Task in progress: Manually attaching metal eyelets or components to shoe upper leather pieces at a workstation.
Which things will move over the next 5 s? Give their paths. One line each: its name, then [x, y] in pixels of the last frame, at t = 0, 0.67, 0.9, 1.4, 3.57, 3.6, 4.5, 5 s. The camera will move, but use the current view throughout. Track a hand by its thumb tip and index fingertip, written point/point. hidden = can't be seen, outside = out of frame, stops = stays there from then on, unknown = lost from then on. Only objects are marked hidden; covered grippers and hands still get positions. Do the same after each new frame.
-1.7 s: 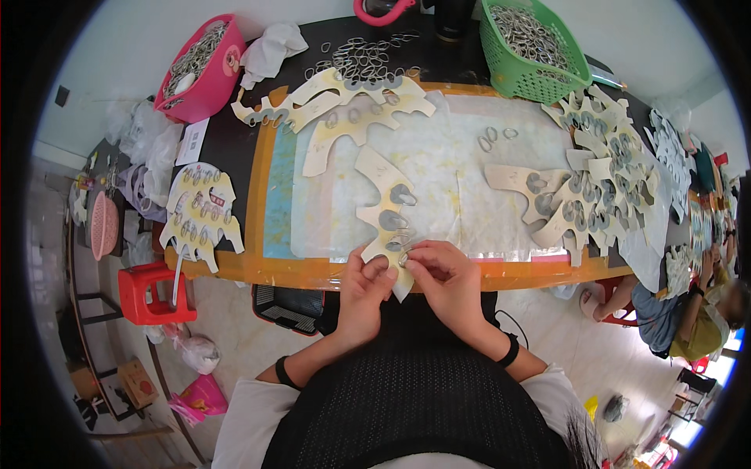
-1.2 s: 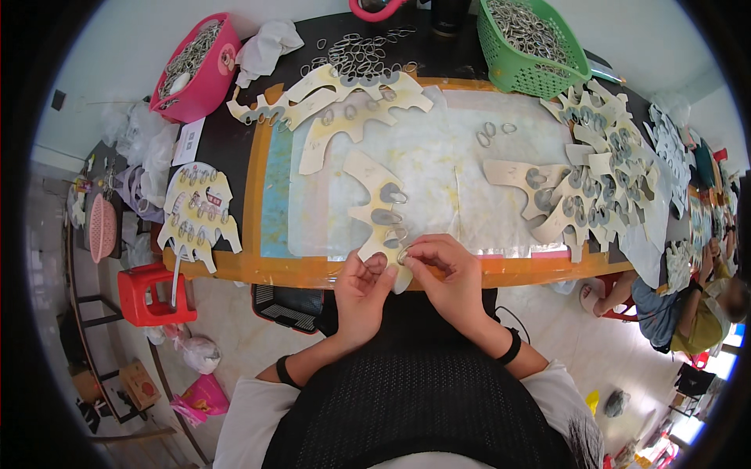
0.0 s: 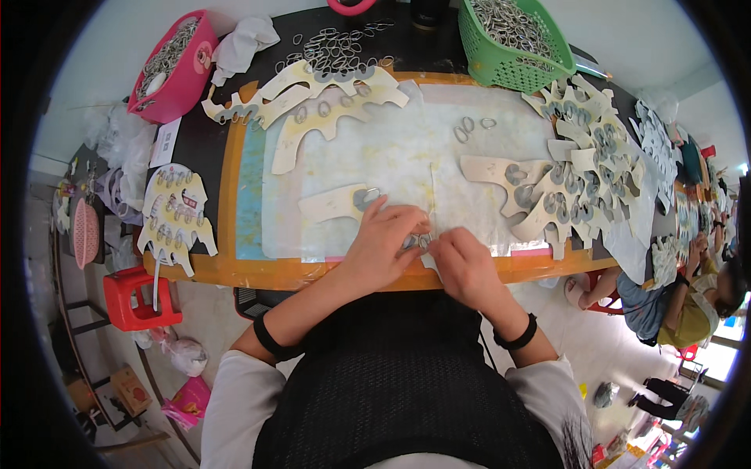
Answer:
cream leather shoe piece with rings and grey tabs: [373, 211] [370, 208] [370, 210] [366, 210] [357, 206] [355, 205] [393, 247] [380, 235]
left hand: [422, 250]/[429, 223] [418, 250]/[421, 246] [419, 254]/[420, 249] [421, 242]/[433, 233] [416, 240]/[418, 220] [416, 237]/[417, 219] [391, 249]/[378, 252] [407, 264]/[408, 281]
right hand: [442, 258]/[435, 243] [459, 259]/[446, 243] [460, 265]/[448, 246] [452, 273]/[442, 255] [430, 249]/[437, 232] [429, 250]/[437, 231] [412, 252]/[405, 253] [408, 233]/[403, 240]

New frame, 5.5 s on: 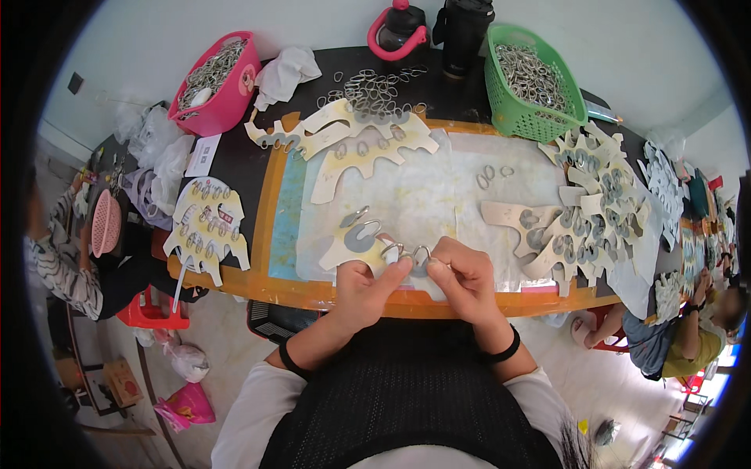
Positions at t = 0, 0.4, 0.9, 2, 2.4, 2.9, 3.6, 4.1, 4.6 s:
cream leather shoe piece with rings and grey tabs: [375, 249] [383, 247] [382, 245] [401, 255] [403, 255] [395, 247] [426, 235] [420, 234] [430, 226]
left hand: [408, 260]/[411, 252] [417, 271]/[417, 261] [417, 279]/[411, 262] [410, 278]/[411, 254] [418, 272]/[413, 268] [411, 266]/[413, 250] [274, 131]/[285, 109] [340, 142]/[337, 104] [307, 169]/[321, 148]
right hand: [428, 267]/[432, 266] [457, 283]/[416, 257] [418, 256]/[416, 257] [423, 262]/[425, 265] [421, 248]/[425, 258] [423, 249]/[424, 254] [456, 259]/[464, 264] [450, 263]/[458, 269] [464, 253]/[471, 233]

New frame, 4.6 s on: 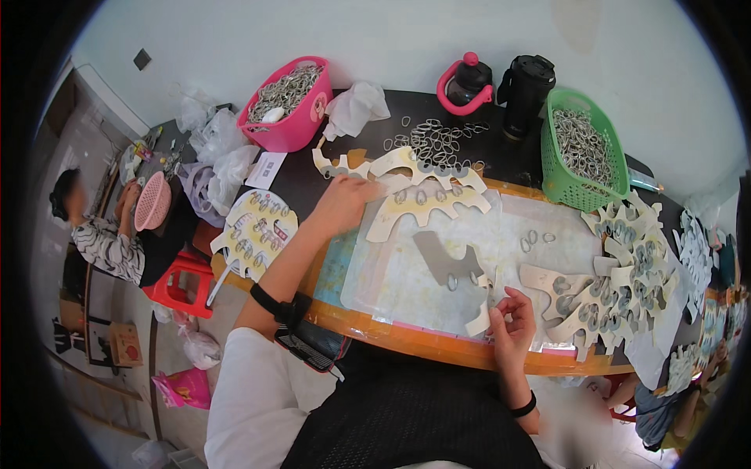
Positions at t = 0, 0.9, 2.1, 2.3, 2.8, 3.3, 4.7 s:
cream leather shoe piece with rings and grey tabs: [469, 274] [473, 265] [511, 268] [516, 273] [493, 270] [462, 280] [150, 162]
bunch of cream leather shoe pieces with grey tabs: [393, 170] [394, 166] [135, 185] [134, 187] hidden hidden hidden
left hand: [362, 199]/[378, 182] [390, 181]/[392, 148] [121, 185]/[124, 180] [141, 190]/[143, 187] [351, 301]/[358, 283] [435, 284]/[451, 294] [122, 174]/[119, 167]
right hand: [496, 304]/[506, 286] [485, 303]/[485, 293] [524, 289]/[519, 283] [533, 290]/[526, 283] [530, 308]/[515, 288] [497, 307]/[484, 309] [499, 307]/[488, 302]

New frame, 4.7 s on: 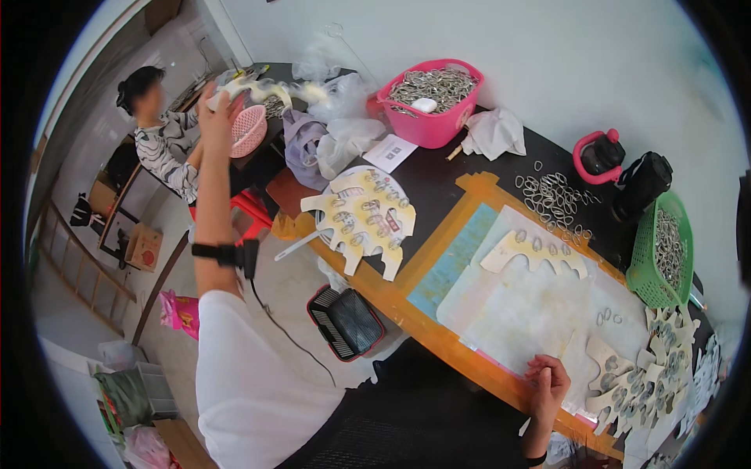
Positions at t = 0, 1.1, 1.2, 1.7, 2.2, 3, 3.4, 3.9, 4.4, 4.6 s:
round printed plastic hand fan: [364, 211] [364, 211] [363, 205] [412, 248] [401, 235] [376, 198] stops
cream leather shoe piece with rings: [341, 224] [341, 224] [342, 221] [393, 264] [396, 285] [421, 300] [436, 320] [569, 397] [556, 383] [549, 375]
cream leather shoe piece with rings: [374, 220] [374, 220] [372, 217] [426, 259] [458, 278] [529, 308] stops
cream leather shoe piece with rings: [378, 186] [378, 186] [383, 187] [432, 229] [441, 236] [499, 262] stops
left hand: [226, 88]/[224, 81] [389, 267]/[381, 254] [382, 264]/[378, 255] [439, 312]/[443, 300] [347, 278]/[336, 272] [388, 259]/[384, 246] [386, 288]/[387, 280] [466, 349]/[472, 327] [474, 377]/[487, 344] [494, 366]/[513, 339]
right hand: [548, 362]/[539, 353] [522, 378]/[523, 367] [508, 368]/[508, 356] [440, 289]/[455, 283] [501, 309]/[503, 303] [515, 361]/[526, 353] [433, 331]/[438, 315] [505, 362]/[510, 352] [513, 359]/[515, 358] [510, 365]/[511, 363]

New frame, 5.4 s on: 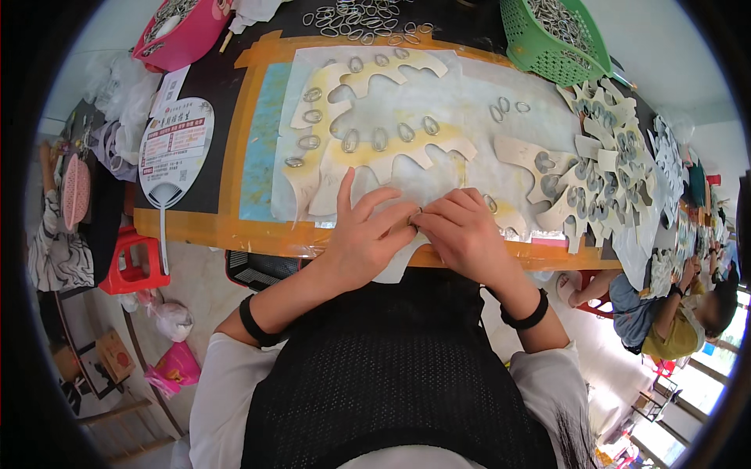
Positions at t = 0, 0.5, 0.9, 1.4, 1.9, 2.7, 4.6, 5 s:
cream leather shoe piece with rings: [448, 225] [445, 225] [447, 228] [450, 230] [447, 232] [446, 233] [438, 235] [438, 237]
left hand: [402, 231]/[407, 231] [404, 233]/[405, 232] [403, 233]/[411, 230] [403, 234]/[407, 229] [405, 234]/[408, 228] [403, 235]/[406, 233] [386, 224]/[390, 218] [378, 239]/[386, 237]
right hand: [434, 231]/[424, 219] [440, 236]/[432, 227] [442, 247]/[433, 232] [437, 251]/[434, 240] [438, 249]/[429, 236] [446, 255]/[439, 239] [417, 250]/[416, 229] [423, 256]/[420, 246]

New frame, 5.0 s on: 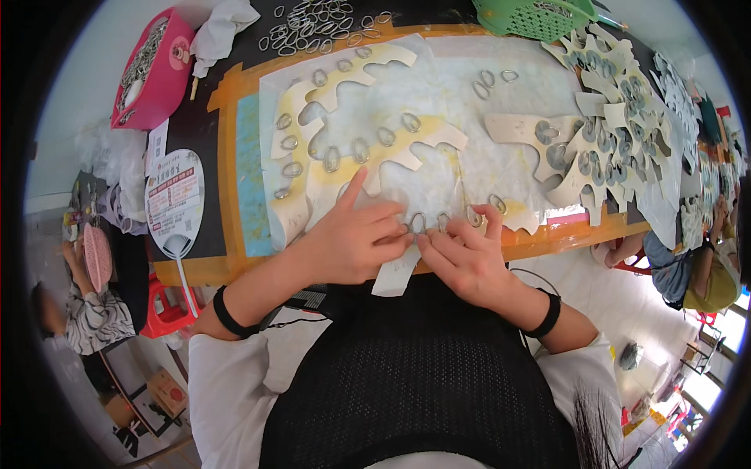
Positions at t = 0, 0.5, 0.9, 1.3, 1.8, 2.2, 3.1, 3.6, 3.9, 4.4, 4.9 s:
cream leather shoe piece with rings: [451, 232] [450, 238] [439, 238] [430, 239] [425, 233] [401, 231] [402, 203] [433, 238] [435, 233] [439, 235] [443, 232]
left hand: [391, 245]/[398, 242] [395, 249]/[400, 247] [391, 231]/[392, 233] [400, 213]/[394, 224] [405, 227]/[412, 235] [334, 210]/[299, 201] [391, 208]/[394, 213] [337, 289]/[298, 226] [428, 239]/[425, 199] [426, 234]/[431, 230] [424, 235]/[426, 230]
right hand: [439, 254]/[433, 245] [456, 216]/[458, 199] [417, 235]/[418, 217] [422, 240]/[432, 233] [424, 226]/[422, 227] [424, 214]/[424, 181] [426, 208]/[424, 191] [445, 229]/[446, 228] [447, 223]/[443, 222] [463, 235]/[453, 224] [471, 242]/[460, 229]

